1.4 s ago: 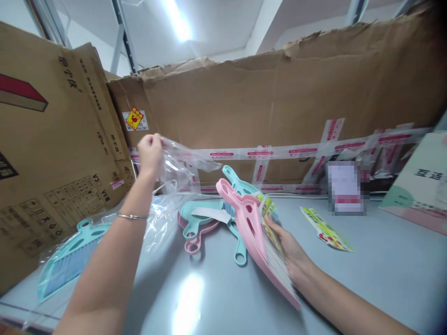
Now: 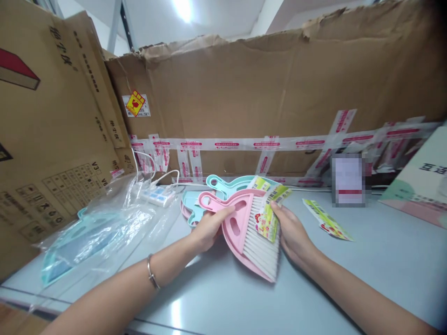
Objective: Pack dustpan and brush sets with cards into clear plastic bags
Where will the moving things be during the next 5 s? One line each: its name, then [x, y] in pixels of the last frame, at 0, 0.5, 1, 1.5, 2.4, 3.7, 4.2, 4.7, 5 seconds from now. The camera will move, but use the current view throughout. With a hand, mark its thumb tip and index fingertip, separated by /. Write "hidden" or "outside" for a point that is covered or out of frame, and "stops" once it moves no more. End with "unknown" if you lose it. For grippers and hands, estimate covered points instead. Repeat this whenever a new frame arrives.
pink dustpan and brush set: [248, 228] [239, 229] [242, 238] [249, 246] [246, 257] hidden hidden [402, 216] [402, 216]
teal dustpan and brush set: [241, 185] [240, 183] [241, 189] [245, 190] [248, 199] hidden hidden hidden [393, 228]
green and yellow product card: [267, 220] [274, 218] [332, 201] [324, 203] [306, 208] stops
green and yellow product card: [269, 189] [262, 185] [259, 191] [270, 193] [323, 210] [304, 219] stops
green and yellow product card: hidden hidden hidden hidden hidden [217, 204] [224, 209] [236, 207] [268, 202]
left hand: [236, 205]/[235, 200] [226, 206]/[212, 183] [227, 210]/[216, 187] [231, 214]/[220, 187] [232, 219]/[223, 194] [219, 214]/[218, 212] [217, 224]/[226, 221] [224, 213]/[235, 194] [224, 211]/[233, 199]
right hand: [266, 202]/[265, 201] [272, 197]/[281, 182] [318, 185]/[333, 191] [270, 195]/[277, 184] [317, 190]/[335, 192] unknown

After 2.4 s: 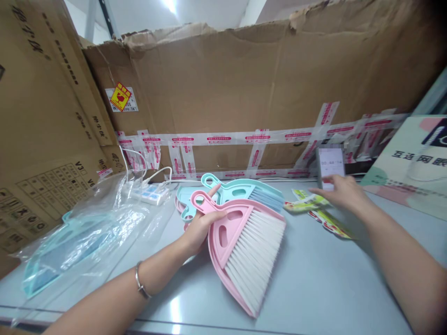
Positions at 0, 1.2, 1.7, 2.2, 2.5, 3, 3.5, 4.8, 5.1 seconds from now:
pink dustpan and brush set: [243, 248] hidden hidden [375, 198] stops
teal dustpan and brush set: [243, 192] hidden hidden hidden [373, 211] stops
green and yellow product card: hidden [213, 199] [219, 202] [233, 197] [262, 193] [306, 207] stops
teal dustpan: [185, 198] [185, 198] [185, 198] [185, 198] [185, 198] [199, 198] [182, 179] [231, 220] [226, 207]
teal brush with blue bristles: [237, 211] [237, 211] [237, 211] [237, 211] [237, 211] [237, 211] [237, 211] [237, 211] [255, 197]
left hand: [228, 212]/[218, 188] [215, 208]/[214, 207] [213, 218]/[222, 215] [220, 206]/[231, 187] [220, 205]/[229, 192] [198, 214]/[188, 212] [159, 183]/[160, 175] [221, 204]/[220, 200] [211, 193]/[209, 191]

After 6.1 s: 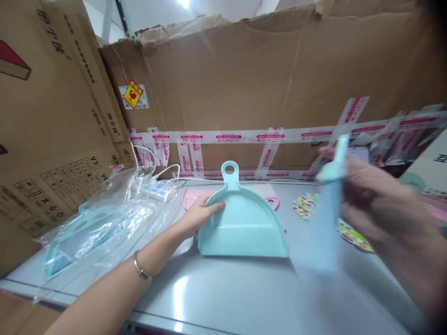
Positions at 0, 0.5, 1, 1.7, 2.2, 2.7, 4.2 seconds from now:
green and yellow product card: [307, 207] [307, 207] [307, 207] [307, 207] [320, 211] [346, 167] hidden
teal dustpan: [241, 221] [252, 240] [252, 242] [251, 243] [250, 240] [248, 229] [234, 186]
teal brush with blue bristles: [330, 200] [250, 237] [251, 237] [249, 238] [247, 235] [245, 228] [237, 198]
left hand: [227, 203]/[228, 198] [238, 203]/[242, 212] [241, 211]/[241, 215] [239, 210]/[238, 218] [237, 208]/[233, 219] [232, 205]/[233, 207] unknown
right hand: [336, 161]/[316, 159] [251, 196]/[253, 173] [245, 199]/[244, 195] [244, 198]/[246, 204] [320, 214]/[338, 211] [330, 173]/[330, 169] [259, 208]/[265, 189]

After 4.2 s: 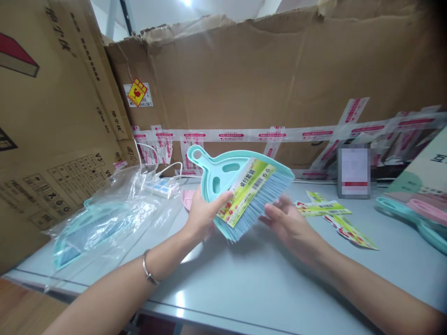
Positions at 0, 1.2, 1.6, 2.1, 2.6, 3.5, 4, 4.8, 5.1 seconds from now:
clear plastic bag: [115, 221] [211, 168] [230, 168] [240, 170] [247, 168] [247, 174] [243, 174] [245, 175] [247, 178]
green and yellow product card: hidden [253, 215] [262, 204] [260, 215] [260, 213] [251, 205] [239, 190] [243, 188] [244, 192]
teal dustpan: [237, 181] [250, 213] [261, 206] [260, 203] [259, 196] [254, 193] [244, 185] [244, 185] [246, 190]
teal brush with blue bristles: [241, 191] [249, 220] [258, 213] [256, 210] [254, 203] [248, 198] [241, 188] [242, 188] [245, 193]
right hand: [261, 202]/[267, 185] [253, 209]/[252, 196] [258, 203]/[256, 195] [256, 210]/[253, 196] [261, 206]/[261, 192] [269, 201]/[268, 195] [269, 190]/[272, 211] [260, 203]/[259, 202] [267, 197]/[265, 192]

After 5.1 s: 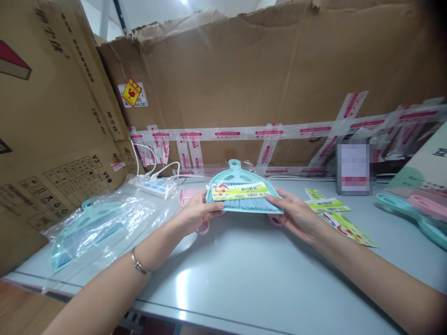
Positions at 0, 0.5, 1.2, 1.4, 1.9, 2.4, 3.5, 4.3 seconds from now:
clear plastic bag: [241, 177] [239, 184] [239, 185] [239, 186] [244, 189] [244, 192] [263, 271] [264, 276]
green and yellow product card: [240, 191] [240, 205] [241, 210] [240, 211] [246, 200] [242, 190] [262, 267] [266, 282]
teal dustpan: [242, 189] [239, 195] [239, 195] [239, 196] [246, 196] [245, 194] [263, 265] [261, 267]
teal brush with blue bristles: [240, 192] [237, 198] [236, 197] [236, 198] [244, 198] [244, 196] [261, 262] [260, 267]
left hand: [228, 204]/[225, 194] [229, 204]/[226, 201] [229, 212]/[224, 199] [228, 208]/[221, 197] [237, 222]/[214, 182] [226, 204]/[222, 186] [224, 320]/[211, 274] [224, 298]/[227, 286]
right hand: [262, 195]/[261, 191] [260, 193]/[268, 197] [259, 198]/[258, 201] [254, 204]/[257, 202] [266, 193]/[266, 198] [259, 200]/[260, 192] outside/[333, 287] [304, 306]/[305, 278]

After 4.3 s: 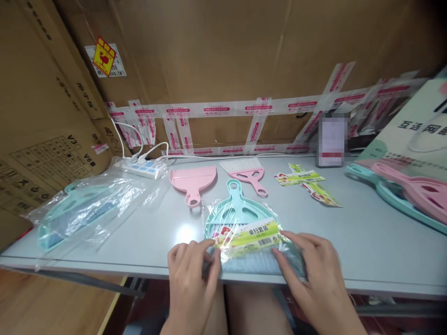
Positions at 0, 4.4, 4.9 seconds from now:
clear plastic bag: [248, 233] outside outside
teal dustpan: [246, 226] outside outside
teal brush with blue bristles: [244, 226] outside outside
pink brush with white bristles: [246, 173] [256, 168] [253, 144]
left hand: [213, 254]/[216, 244] [250, 184]/[258, 187] [246, 144]/[252, 146]

